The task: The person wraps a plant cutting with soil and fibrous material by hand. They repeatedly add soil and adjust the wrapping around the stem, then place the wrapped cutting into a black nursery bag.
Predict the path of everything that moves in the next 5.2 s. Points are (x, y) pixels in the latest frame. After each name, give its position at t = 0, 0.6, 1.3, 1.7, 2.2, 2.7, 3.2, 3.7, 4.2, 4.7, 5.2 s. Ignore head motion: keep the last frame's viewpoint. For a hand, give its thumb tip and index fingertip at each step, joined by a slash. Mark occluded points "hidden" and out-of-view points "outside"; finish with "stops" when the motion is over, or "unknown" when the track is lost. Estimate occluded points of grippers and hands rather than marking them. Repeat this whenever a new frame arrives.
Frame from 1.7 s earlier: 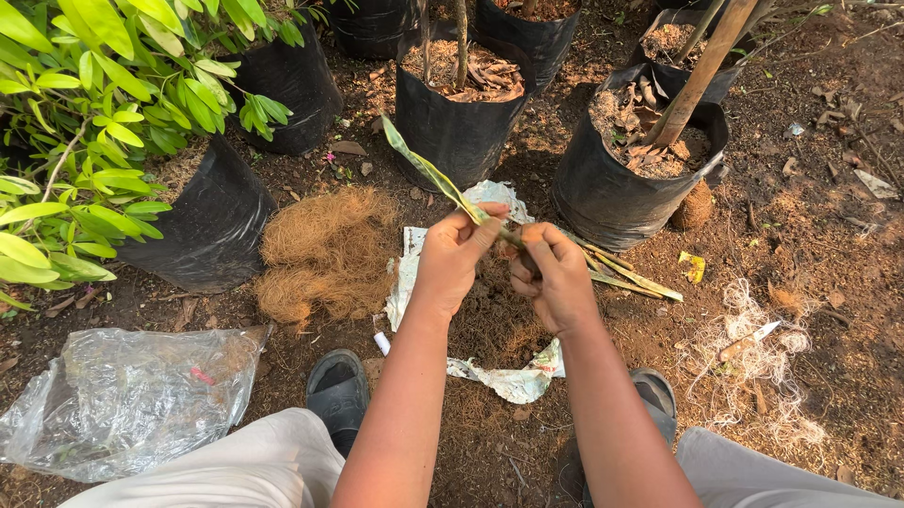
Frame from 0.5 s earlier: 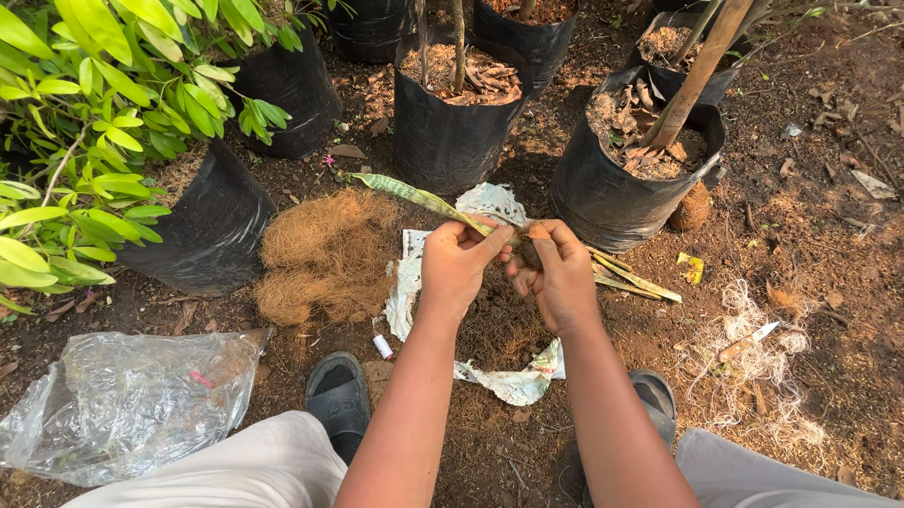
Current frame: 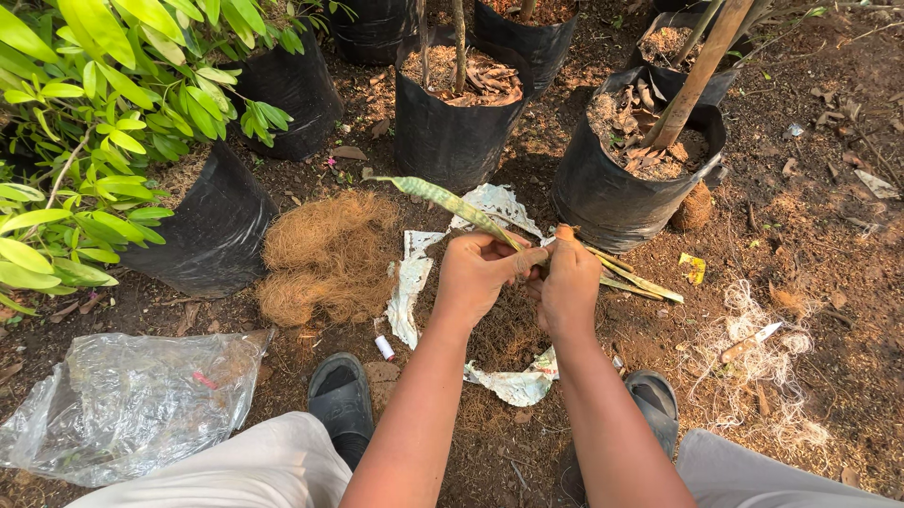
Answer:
snake plant cutting with soil ball: (466, 213) (461, 218) (467, 219) (476, 205) (441, 208) (430, 231) (421, 236) (433, 210) (489, 188) (517, 174) (513, 179)
left hand: (535, 254)/(530, 244) (524, 240)/(516, 242) (534, 251)/(519, 252) (528, 245)/(533, 240) (458, 242)/(471, 256) (439, 256)/(462, 270) (430, 267)/(455, 263) (446, 245)/(464, 239) (466, 233)/(506, 233) (517, 247)/(529, 234) (507, 240)/(528, 240)
right hand: (566, 227)/(544, 255) (551, 229)/(522, 243) (542, 231)/(528, 252) (543, 228)/(518, 247) (531, 266)/(530, 264) (489, 274)/(491, 259) (481, 274)/(481, 265) (538, 240)/(528, 241) (537, 265)/(540, 250) (529, 255)/(546, 223) (534, 260)/(540, 242)

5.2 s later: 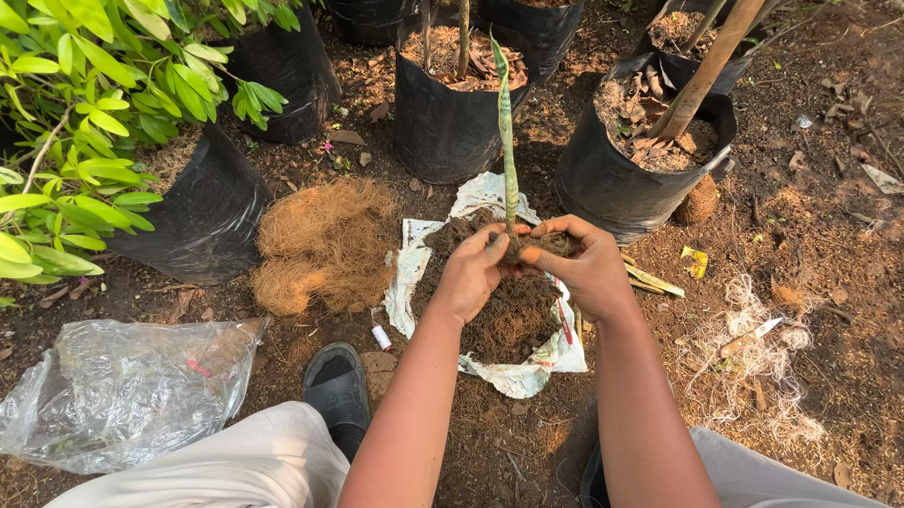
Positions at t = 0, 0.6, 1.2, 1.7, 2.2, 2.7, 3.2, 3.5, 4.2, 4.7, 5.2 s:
snake plant cutting with soil ball: (510, 172) (499, 183) (514, 191) (503, 192) (370, 194) (545, 196) (574, 203) (546, 199) (508, 196) (499, 182) (478, 188)
left hand: (503, 234)/(523, 235) (476, 228)/(499, 256) (493, 229)/(513, 253) (469, 237)/(493, 270) (435, 244)/(431, 245) (519, 279)/(523, 282) (505, 240)/(517, 245) (494, 243)/(500, 235) (495, 232)/(515, 239) (487, 228)/(508, 243) (493, 230)/(507, 253)
right hand: (530, 254)/(535, 237) (507, 287)/(510, 258) (516, 293)/(519, 274) (528, 285)/(531, 265) (549, 271)/(549, 255) (506, 247)/(504, 230) (526, 235)/(523, 231) (494, 264)/(511, 216) (496, 258)/(503, 230) (520, 260)/(504, 242) (513, 259)/(508, 261)

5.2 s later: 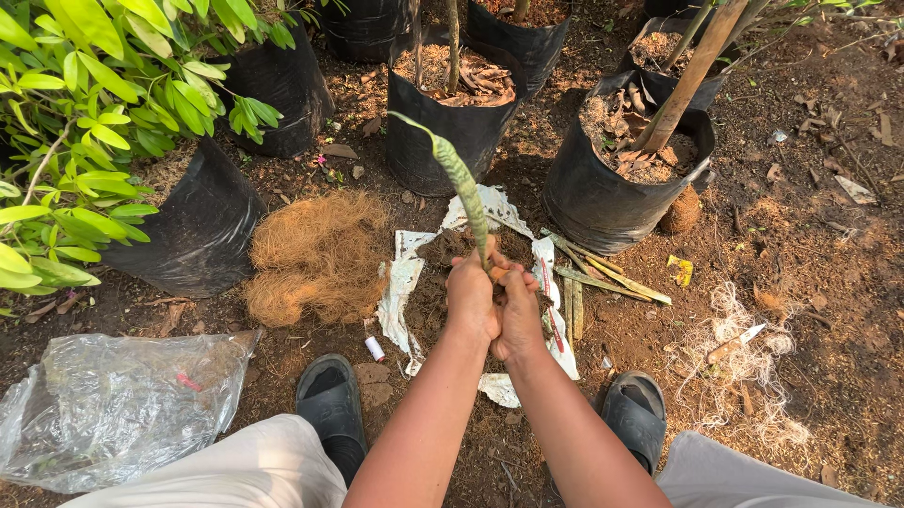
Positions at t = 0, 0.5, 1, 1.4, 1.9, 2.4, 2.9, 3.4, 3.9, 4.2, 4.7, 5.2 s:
snake plant cutting with soil ball: (469, 198) (458, 178) (474, 173) (493, 184) (471, 181) (448, 190) (466, 186) (526, 174) (549, 192) (548, 189) (502, 201) (492, 210)
left hand: (485, 239)/(498, 261) (467, 237)/(490, 239) (473, 233)/(499, 232) (479, 241)/(516, 247) (462, 245)/(505, 236) (461, 249)/(500, 244) (476, 245)/(503, 244) (486, 235)/(507, 244) (462, 230)/(495, 237) (473, 224)/(513, 245) (522, 233)/(519, 225) (515, 237)/(517, 234)
right hand: (505, 267)/(500, 269) (476, 284)/(486, 242) (484, 275)/(492, 228) (487, 270)/(476, 241) (496, 256)/(472, 245) (508, 260)/(478, 249) (508, 265)/(488, 250) (496, 276)/(500, 231) (488, 261)/(496, 220) (506, 247)/(492, 243) (488, 275)/(487, 258) (489, 269)/(496, 277)

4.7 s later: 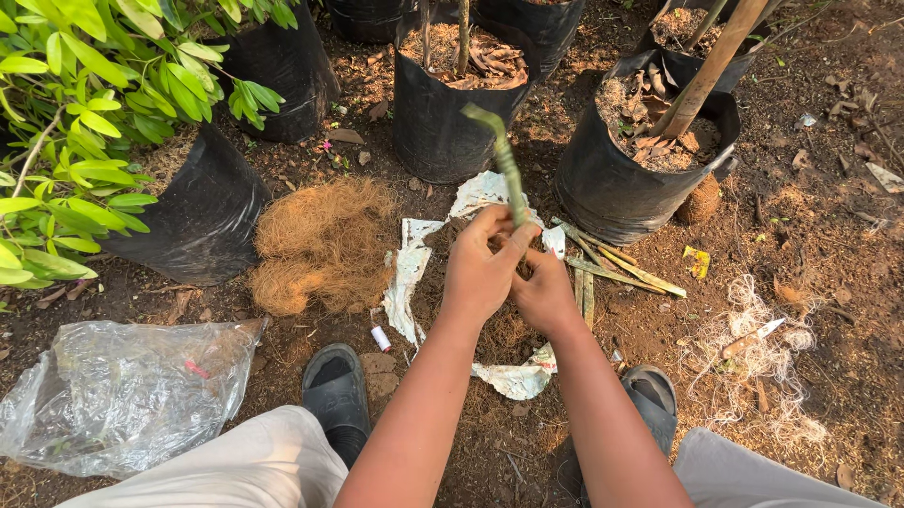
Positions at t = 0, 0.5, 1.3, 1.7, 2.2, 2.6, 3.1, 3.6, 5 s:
snake plant cutting with soil ball: (513, 190) (502, 200) (504, 211) (503, 210) (529, 218) (500, 210) (532, 218) (520, 219) (404, 213)
left hand: (533, 226)/(530, 217) (525, 229)/(528, 226) (543, 240)/(538, 233) (540, 240)/(531, 244) (548, 259)/(537, 247) (530, 236)/(519, 228) (553, 260)/(534, 254) (543, 260)/(529, 256) (451, 241)/(457, 261)
right hand: (497, 267)/(496, 249) (497, 261)/(505, 269) (551, 237)/(535, 240) (553, 231)/(530, 243) (545, 246)/(532, 241) (542, 240)/(517, 227) (542, 252)/(523, 247) (541, 250)/(511, 249) (573, 272)/(556, 271)

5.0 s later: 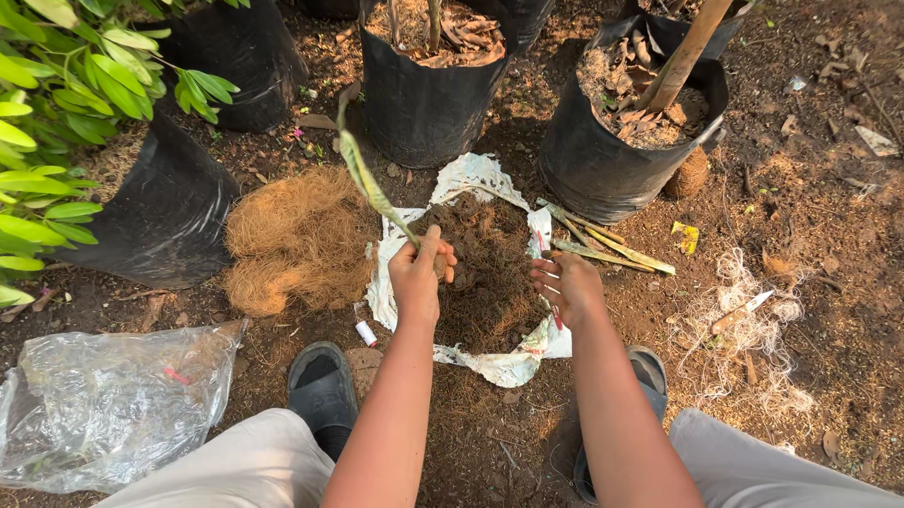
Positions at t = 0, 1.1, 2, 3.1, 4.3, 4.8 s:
snake plant cutting with soil ball: (383, 203) (403, 218) (413, 203) (426, 171) (491, 166) (456, 168)
left hand: (433, 230)/(440, 250) (438, 243)/(451, 241) (439, 235)/(452, 222) (483, 252)/(471, 209) (495, 247)/(513, 226) (464, 208)/(474, 233)
right hand: (561, 255)/(544, 254) (495, 239)/(503, 232) (500, 219)/(507, 215) (509, 237)/(504, 226) (521, 245)/(518, 240) (475, 262)/(481, 241)

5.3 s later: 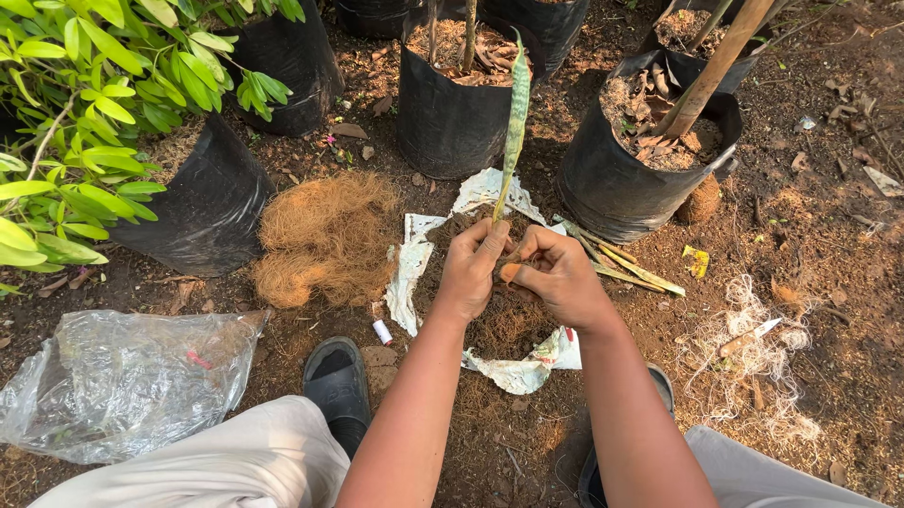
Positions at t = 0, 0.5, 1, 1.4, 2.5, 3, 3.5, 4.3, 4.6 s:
snake plant cutting with soil ball: (508, 169) (479, 180) (347, 179) (413, 166) (511, 142) (527, 140) (558, 150) (482, 136) (492, 139)
left hand: (502, 224)/(511, 242) (478, 226)/(493, 254) (383, 212)/(388, 224) (449, 216)/(454, 231) (498, 208)/(531, 213) (467, 202)/(539, 209) (490, 210)/(548, 213) (451, 186)/(510, 217) (449, 189)/(516, 221)
right hand: (508, 271)/(529, 266) (537, 260)/(549, 260) (605, 220)/(596, 215) (512, 266)/(514, 244) (520, 247)/(517, 211) (535, 239)/(525, 214) (514, 241)/(526, 212) (500, 258)/(502, 216) (503, 255)/(504, 202)

